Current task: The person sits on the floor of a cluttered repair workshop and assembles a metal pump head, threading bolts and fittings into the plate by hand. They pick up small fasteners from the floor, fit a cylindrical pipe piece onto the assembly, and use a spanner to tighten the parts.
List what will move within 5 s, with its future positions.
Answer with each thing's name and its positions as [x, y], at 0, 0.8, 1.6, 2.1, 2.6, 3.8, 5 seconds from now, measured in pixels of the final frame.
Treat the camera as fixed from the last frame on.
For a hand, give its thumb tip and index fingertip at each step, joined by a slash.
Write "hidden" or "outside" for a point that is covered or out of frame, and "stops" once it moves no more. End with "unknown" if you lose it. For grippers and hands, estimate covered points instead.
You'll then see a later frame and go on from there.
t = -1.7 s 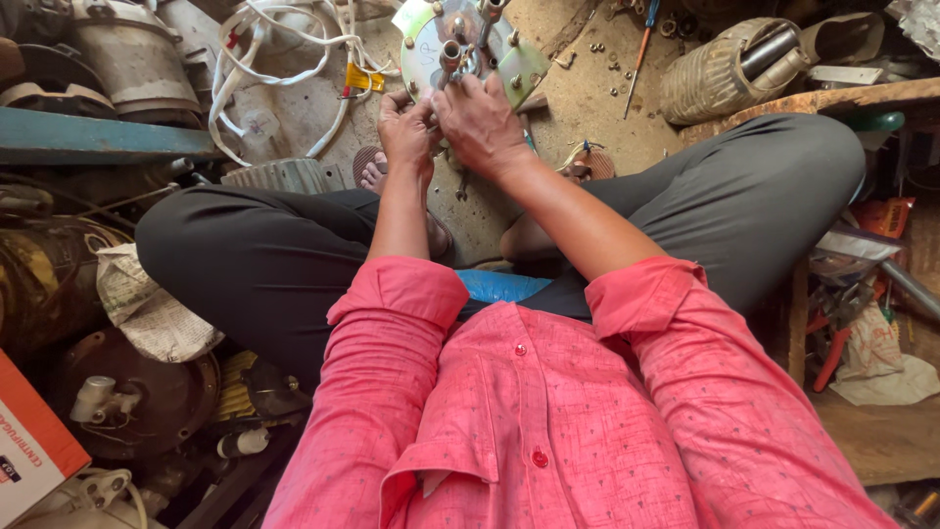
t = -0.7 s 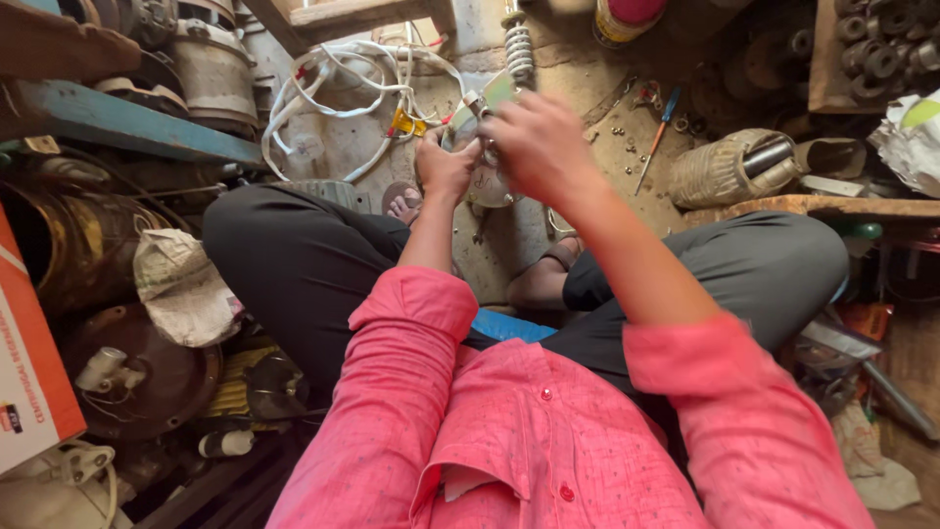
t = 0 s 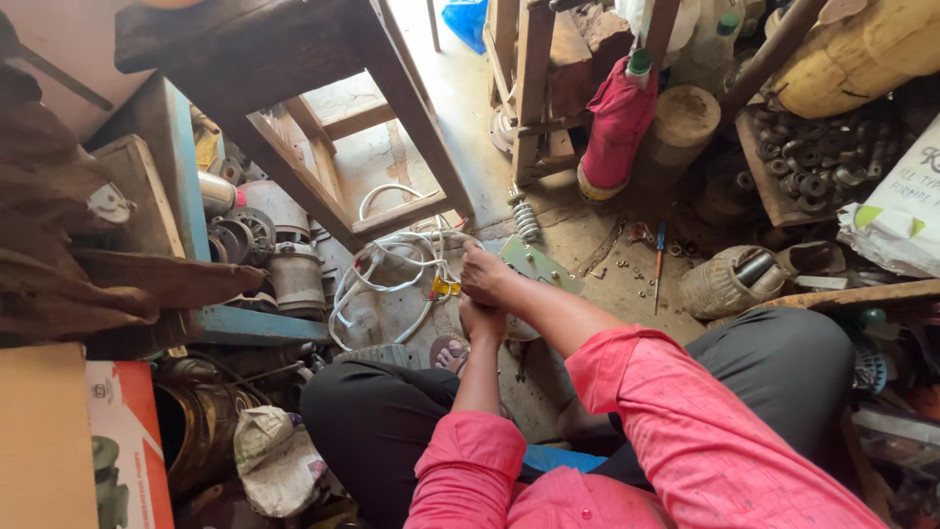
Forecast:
metal pump assembly with mounting plate: [529, 287] [528, 291] [518, 300] [511, 298] [516, 310] [508, 288] [473, 293]
left hand: [504, 285]/[494, 289] [509, 292]/[499, 291] [505, 293]/[477, 282] [495, 288]/[471, 280] [508, 297]/[489, 279] [491, 297]/[490, 285] [456, 288]/[451, 285]
right hand: [473, 289]/[484, 285] [482, 294]/[490, 286] [514, 238]/[517, 227] [497, 259]/[500, 252] [505, 262]/[498, 255] [585, 252]/[600, 223] outside

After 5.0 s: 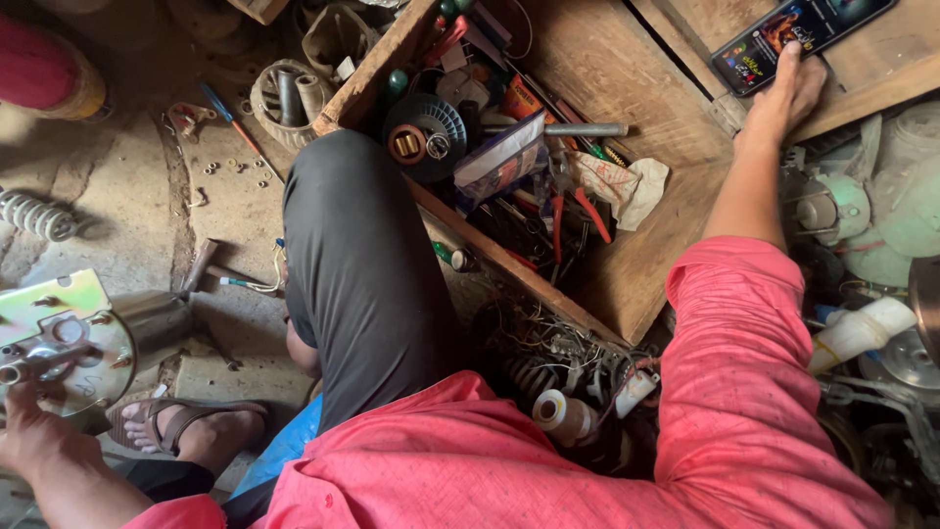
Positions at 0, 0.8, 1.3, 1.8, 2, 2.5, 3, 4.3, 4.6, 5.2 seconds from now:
metal pump assembly with mounting plate: [66, 345] [57, 345] [66, 317] [85, 311] [83, 314] [81, 316] [64, 316] [121, 274] [141, 271] [133, 267]
rusty T-shaped socket wrench: [198, 267] [198, 267] [198, 267] [198, 267] [198, 267] [198, 267] [198, 267] [130, 119] outside [48, 243]
black smartphone: [801, 32] [758, 42] hidden hidden hidden hidden hidden hidden hidden hidden
short wire piece with green sleeve: [250, 284] [250, 284] [250, 284] [250, 284] [244, 277] [251, 206] [200, 218] stops
left hand: [24, 370]/[19, 368] [26, 366]/[9, 376] [38, 345]/[14, 359] [35, 331]/[5, 360] [41, 333]/[11, 361] [25, 337]/[14, 354] [7, 345]/outside [97, 286]/[56, 305] [128, 273]/[77, 282] [112, 270]/[57, 279]
right hand: [801, 40]/[806, 38] [788, 40]/[785, 31] [486, 39]/[495, 53] unknown

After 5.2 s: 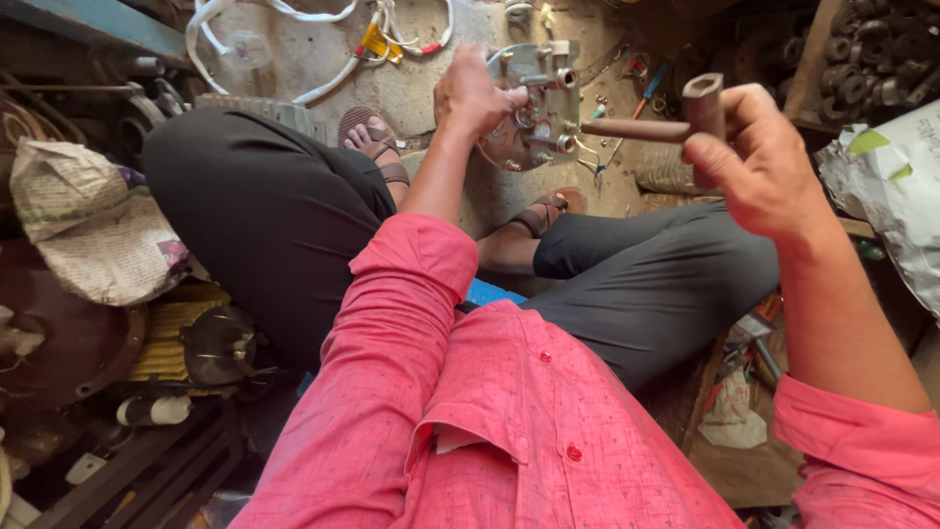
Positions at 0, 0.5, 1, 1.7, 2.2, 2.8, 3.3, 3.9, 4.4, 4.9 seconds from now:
metal pump assembly with mounting plate: [529, 110] [530, 133] [530, 137] [536, 137] [531, 133] [529, 141] [526, 134] [526, 124] [521, 138] [509, 141]
rusty T-shaped socket wrench: [683, 129] [592, 107] [580, 98] [579, 96] [574, 88] [565, 81] [536, 82] [559, 83] [543, 58] [511, 55]
left hand: [525, 99]/[492, 58] [544, 116]/[511, 72] [544, 115]/[516, 71] [545, 119]/[520, 75] [531, 123]/[508, 79] [524, 119]/[508, 79] [519, 97]/[501, 63] [525, 106]/[499, 69] [519, 102]/[510, 71] [513, 109]/[489, 50]
right hand: [690, 141]/[701, 117] [631, 117]/[609, 102] [624, 113]/[605, 106] [625, 112]/[600, 110] [603, 106]/[576, 95] [564, 76]/[599, 82] [550, 105]/[570, 68] [570, 83]/[572, 58] [543, 85]/[579, 31] [524, 92]/[532, 50]

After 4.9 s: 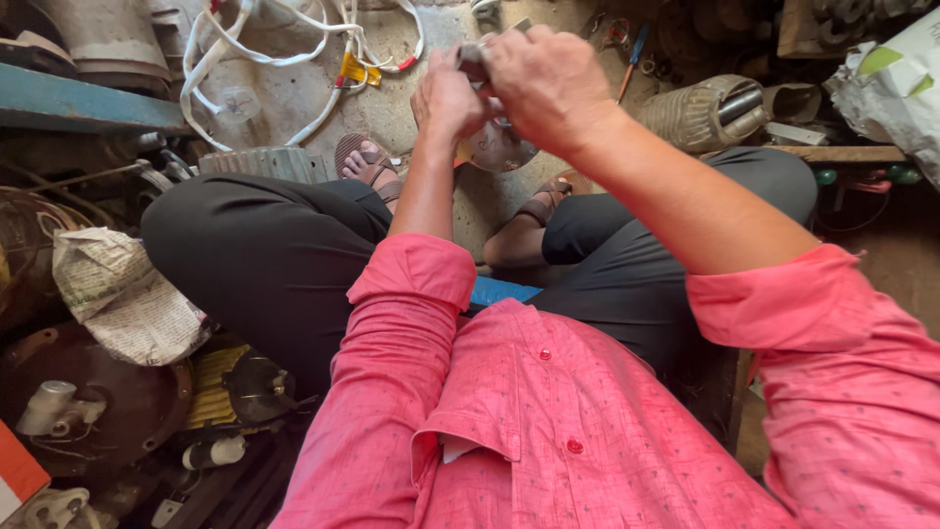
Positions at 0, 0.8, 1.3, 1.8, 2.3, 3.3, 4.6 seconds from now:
metal pump assembly with mounting plate: [499, 135] [517, 108] [518, 114] [523, 108] [520, 111] [494, 112] [491, 122]
rusty T-shaped socket wrench: [474, 57] [564, 23] [555, 41] [573, 24] [552, 15] [524, 44] [511, 47]
left hand: [497, 103]/[462, 51] [525, 99]/[493, 39] [531, 100]/[505, 36] [534, 92]/[499, 33] [523, 94]/[500, 36] [498, 90]/[482, 35] [488, 89]/[481, 43]
right hand: [498, 87]/[497, 46] [586, 38]/[587, 2] [592, 41]/[588, 18] [571, 5]/outside [571, 44]/[609, 12] [561, 69]/outside [538, 91]/[505, 42]

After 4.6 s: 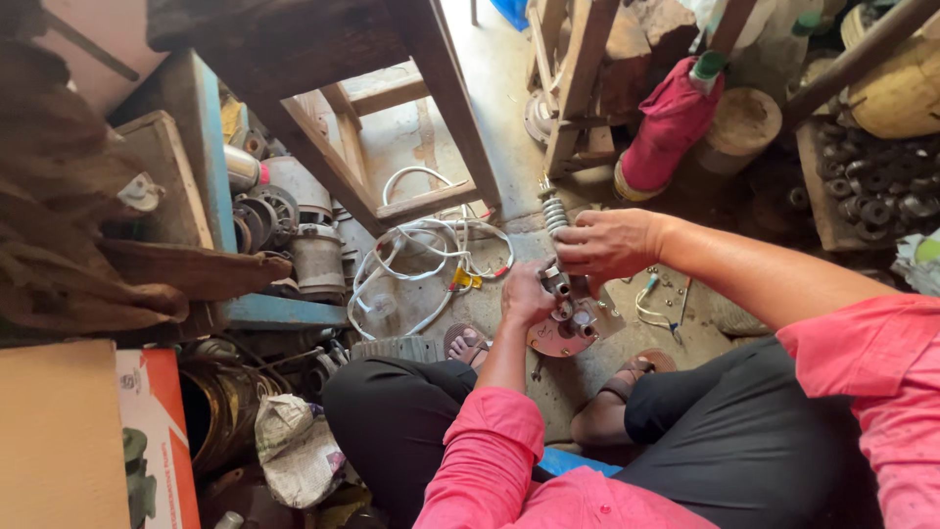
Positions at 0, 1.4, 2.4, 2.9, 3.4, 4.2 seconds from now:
metal pump assembly with mounting plate: [568, 316] [566, 290] [569, 287] [556, 276] [553, 296] [577, 301]
rusty T-shaped socket wrench: [573, 267] [647, 330] [593, 309] [568, 311] [563, 294] [555, 291]
left hand: [564, 291]/[555, 260] [570, 273]/[536, 254] [568, 264]/[545, 245] [531, 267]/[492, 254] [557, 319]/[547, 314] [540, 284]/[531, 273]
right hand: [598, 295]/[567, 265] [647, 340]/[656, 315] [591, 328]/[592, 283] [571, 323]/[569, 294] [567, 312]/[570, 287] [587, 309]/[564, 253]

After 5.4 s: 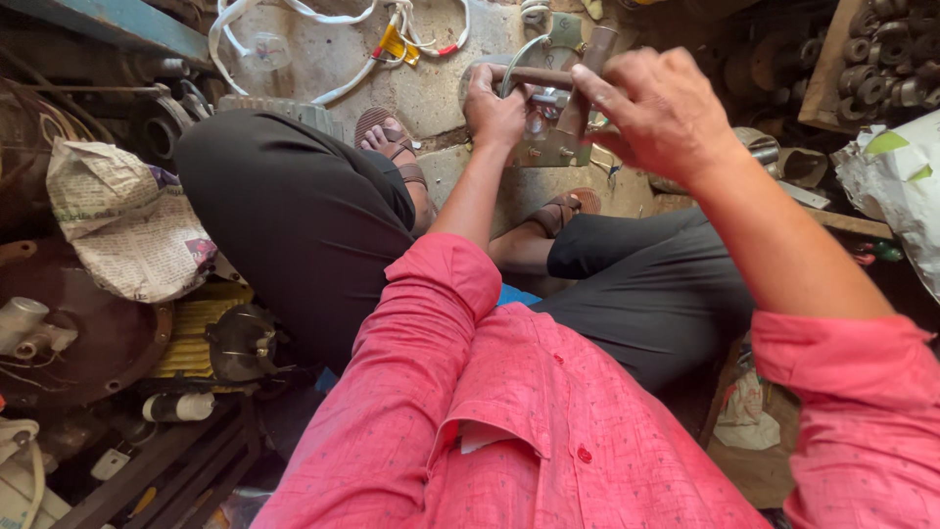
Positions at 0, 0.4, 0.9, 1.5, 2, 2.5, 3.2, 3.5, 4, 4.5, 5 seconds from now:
metal pump assembly with mounting plate: [546, 107] [550, 110] [550, 105] [509, 105] hidden hidden [551, 95] [548, 94] [548, 93] [542, 81] [535, 87]
rusty T-shaped socket wrench: [570, 81] [574, 85] [561, 70] [533, 62] hidden hidden [591, 41] [598, 46] [593, 50] [584, 37] [557, 41]
small dark spanner: [467, 178] [467, 178] [467, 178] [467, 178] [469, 169] [476, 134] [490, 58] [502, 53] [506, 44] outside [453, 26]
left hand: [529, 79]/[511, 79] [536, 87]/[520, 84] [529, 82]/[512, 79] [432, 120]/[427, 109] [444, 181]/[443, 184] [476, 193]/[469, 192] [479, 46]/[471, 50] [490, 37]/[483, 40] [504, 28]/[507, 33] [477, 40]/outside [464, 35]/[451, 16]
right hand: [598, 141]/[582, 76] [591, 53]/[625, 9] [558, 77]/[584, 40] [526, 59]/[546, 44] unknown

